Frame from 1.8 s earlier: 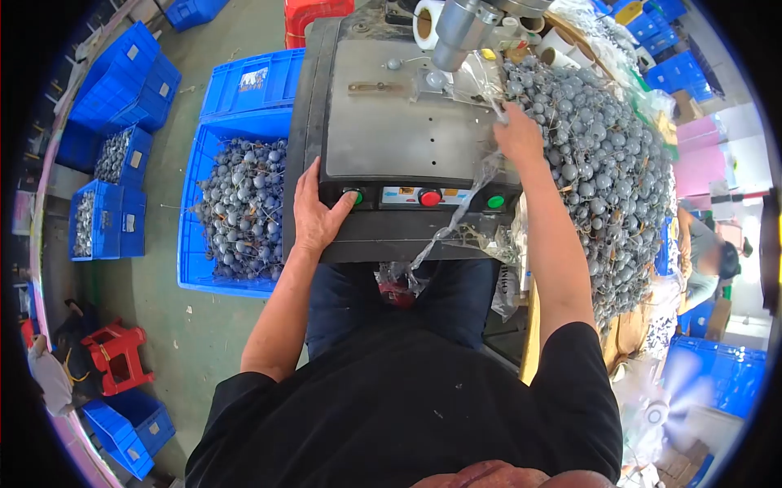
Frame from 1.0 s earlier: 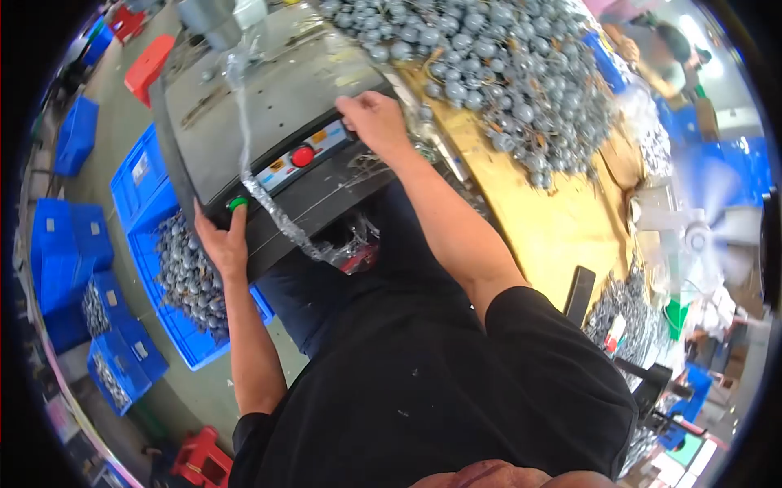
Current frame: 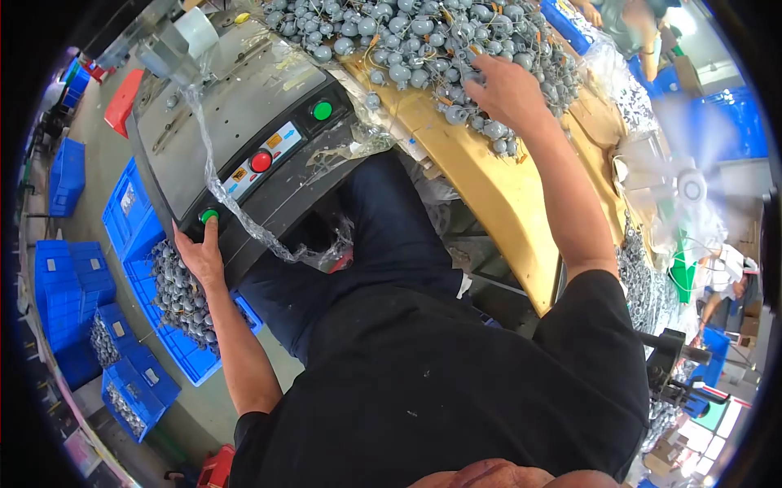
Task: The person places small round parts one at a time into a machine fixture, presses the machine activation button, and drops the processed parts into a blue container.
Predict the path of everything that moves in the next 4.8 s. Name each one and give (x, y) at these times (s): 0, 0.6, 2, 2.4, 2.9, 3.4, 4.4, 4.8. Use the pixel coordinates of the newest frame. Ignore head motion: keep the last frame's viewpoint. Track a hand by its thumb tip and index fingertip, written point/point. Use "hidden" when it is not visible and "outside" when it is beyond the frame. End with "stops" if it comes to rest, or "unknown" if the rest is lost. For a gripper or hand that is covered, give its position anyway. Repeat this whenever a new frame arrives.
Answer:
clear plastic film strip: (210, 165) (210, 165) (210, 165) (210, 165) (210, 165) (249, 112) (221, 167) (221, 167)
grey ball part with wire: (193, 85) (193, 85) (126, 164) hidden hidden hidden hidden hidden
grey ball part with wire: hidden hidden (172, 120) (193, 80) stops
left hand: (213, 216)/(183, 209) (199, 149)/(175, 150) (136, 155)/(117, 162) (159, 229)/(139, 232) (203, 217)/(166, 218) (204, 217)/(166, 218) (212, 218)/(172, 213) (211, 217)/(173, 215)
right hand: (471, 85)/(479, 64) (560, 28)/(556, 26) (172, 116)/(175, 104) (198, 82)/(204, 74) (203, 79)/(209, 72) (222, 54)/(231, 53) (379, 84)/(398, 69) (416, 33)/(418, 37)

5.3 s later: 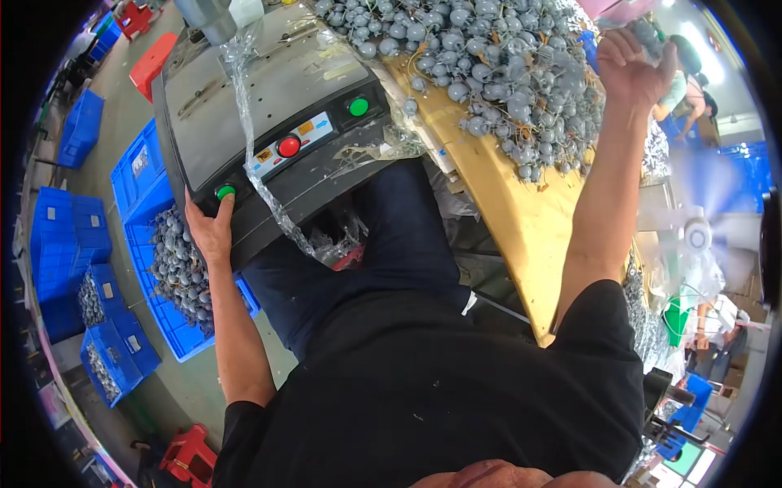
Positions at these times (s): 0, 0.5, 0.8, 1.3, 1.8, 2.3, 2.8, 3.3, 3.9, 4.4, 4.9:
clear plastic film strip: (249, 144) (249, 144) (252, 136) (310, 118) (345, 80) (345, 80) (345, 80) (345, 80) (264, 129) stops
grey ball part with wire: (237, 51) (237, 51) (237, 51) (239, 51) (241, 50) (171, 114) hidden hidden hidden hidden hidden
grey ball part with wire: hidden hidden hidden hidden (605, 40) (444, 69) (219, 65) (233, 58) stops
left hand: (229, 194)/(189, 185) (217, 143)/(185, 131) (267, 89)/(249, 99) (346, 28)/(346, 27) (253, 56)/(222, 53) (188, 109)/(158, 110) (170, 203)/(145, 204) (218, 191)/(178, 183) (222, 195)/(179, 183) (228, 195)/(190, 180) (225, 194)/(191, 181)
right hand: (661, 47)/(642, 39) (661, 32)/(650, 25) (579, 43)/(567, 39) (519, 91)/(536, 87) (609, 43)/(598, 25) (472, 55)/(466, 56) (229, 61)/(231, 56) (250, 50)/(256, 40) (216, 122)/(227, 117) (329, 103)/(337, 106) (487, 110)/(502, 92)

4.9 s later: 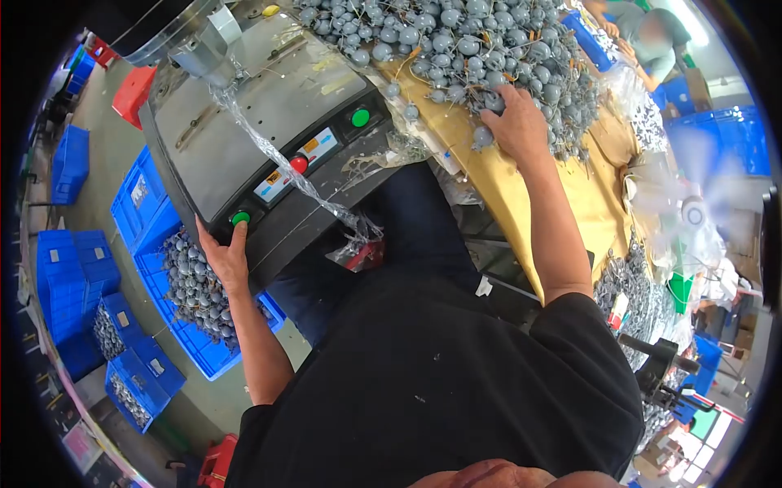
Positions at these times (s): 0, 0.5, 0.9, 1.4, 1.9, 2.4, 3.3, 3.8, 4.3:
clear plastic film strip: (268, 149) (268, 149) (316, 106) (322, 95) (322, 95) (322, 95) (252, 147) (255, 153) (255, 153)
grey ball part with wire: (225, 91) (225, 91) (225, 91) (229, 72) (156, 188) hidden hidden hidden hidden
grey ball part with wire: (494, 104) (564, 90) (587, 95) (572, 23) (477, 35) (218, 83) (225, 81) stops
left hand: (239, 221)/(202, 212) (257, 117)/(238, 122) (314, 29)/(300, 35) (245, 72)/(213, 74) (171, 179)/(141, 183) (207, 222)/(179, 222) (235, 217)/(192, 216) (243, 218)/(200, 213) (244, 217)/(203, 212)
right hand: (487, 112)/(500, 92) (580, 84)/(557, 81) (599, 89)/(580, 89) (591, 27)/(578, 28) (496, 1)/(487, 10) (229, 79)/(231, 72) (228, 143)/(240, 133) (336, 116)/(343, 121) (473, 147)/(492, 129)

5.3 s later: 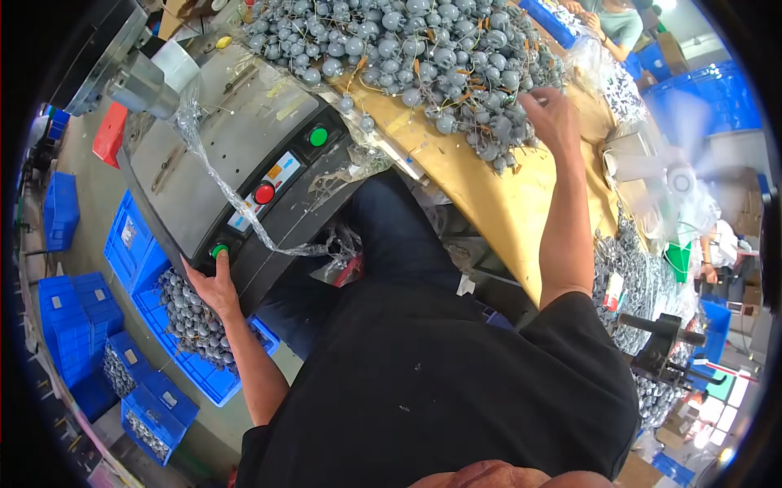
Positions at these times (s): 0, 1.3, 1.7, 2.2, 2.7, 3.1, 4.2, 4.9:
clear plastic film strip: (221, 183) (232, 175) (231, 174) (231, 174) (231, 174) (248, 178) (281, 127) (281, 127)
grey ball part with wire: (187, 118) hidden (186, 114) (170, 141) hidden hidden hidden hidden
grey ball part with wire: hidden (564, 3) (543, 6) (434, 147) (400, 187) (385, 238) (198, 165) (188, 120)
left hand: (222, 251)/(185, 249) (193, 121)/(179, 127) (202, 109)/(172, 120) (162, 135)/(161, 138) (152, 300)/(145, 313) (242, 121)/(217, 115) (192, 160)/(223, 146) (133, 203)/(127, 195)
right hand: (522, 95)/(534, 97) outside outside (434, 136)/(437, 95) (407, 175)/(393, 156) (392, 227)/(388, 209) (205, 152)/(208, 143) (206, 105)/(201, 89)

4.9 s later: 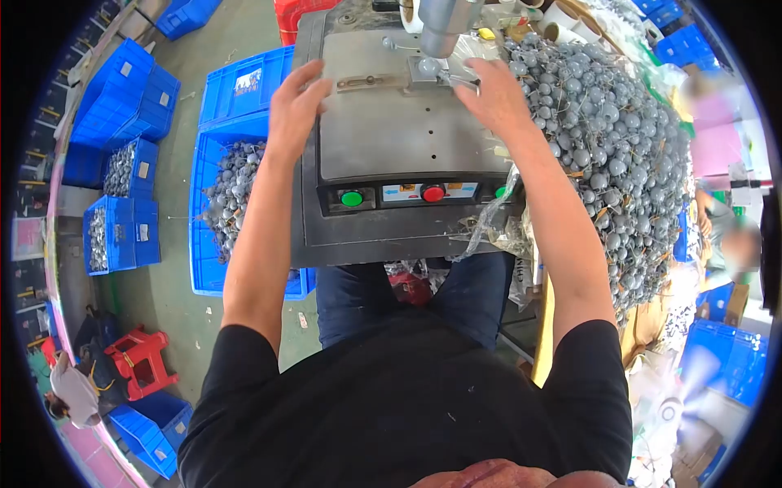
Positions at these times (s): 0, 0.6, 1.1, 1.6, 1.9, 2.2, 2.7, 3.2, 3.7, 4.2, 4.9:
clear plastic film strip: (512, 171) (413, 153) (428, 156) (428, 156) (428, 156) (428, 156) (428, 156) (428, 156) (502, 163) (509, 167) (509, 167)
grey ball part with wire: hidden hidden hidden hidden hidden hidden hidden hidden (690, 285) (650, 309) (561, 314)
left hand: (329, 82)/(319, 65) (353, 198)/(313, 158) (354, 200)/(322, 162) (358, 200)/(334, 166) (358, 201)/(329, 164) (359, 202)/(330, 166) (356, 199)/(331, 164) (406, 122)/(379, 103) (535, 97)/(524, 91) (453, 80)/(425, 53) (449, 79)/(417, 55)
right hand: (463, 82)/(469, 64) (409, 133)/(415, 128) (487, 185)/(489, 187) (603, 296)/(617, 294) (642, 290)/(648, 290) (647, 260)/(654, 253) (618, 316)/(622, 317) (657, 281)/(649, 279) (700, 273)/(685, 252) (649, 310)/(653, 278) (576, 313)/(581, 300)

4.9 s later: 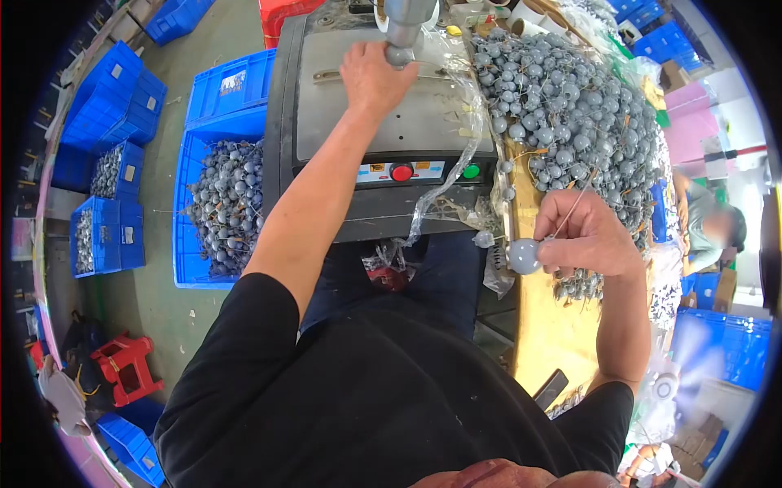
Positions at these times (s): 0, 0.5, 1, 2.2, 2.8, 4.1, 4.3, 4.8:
grey ball part with wire: (398, 54) (224, 147) hidden hidden hidden hidden hidden hidden
grey ball part with wire: (524, 256) (384, 65) (396, 59) (395, 65) (395, 65) (395, 65) (395, 65) (329, 72)
grey ball part with wire: hidden hidden hidden hidden hidden (406, 269) (399, 278) (402, 290)
left hand: (413, 67)/(384, 47) (235, 142)/(211, 133) (322, 172)/(289, 142) (328, 179)/(295, 146) (330, 179)/(299, 146) (457, 106)/(434, 100) (416, 76)/(387, 54) (355, 78)/(322, 59)
right hand: (539, 253)/(544, 243) (397, 74)/(404, 67) (416, 66)/(423, 60) (461, 158)/(457, 166) (611, 275)/(620, 266) (406, 272)/(411, 279) (405, 292)/(401, 285) (409, 292)/(399, 293)

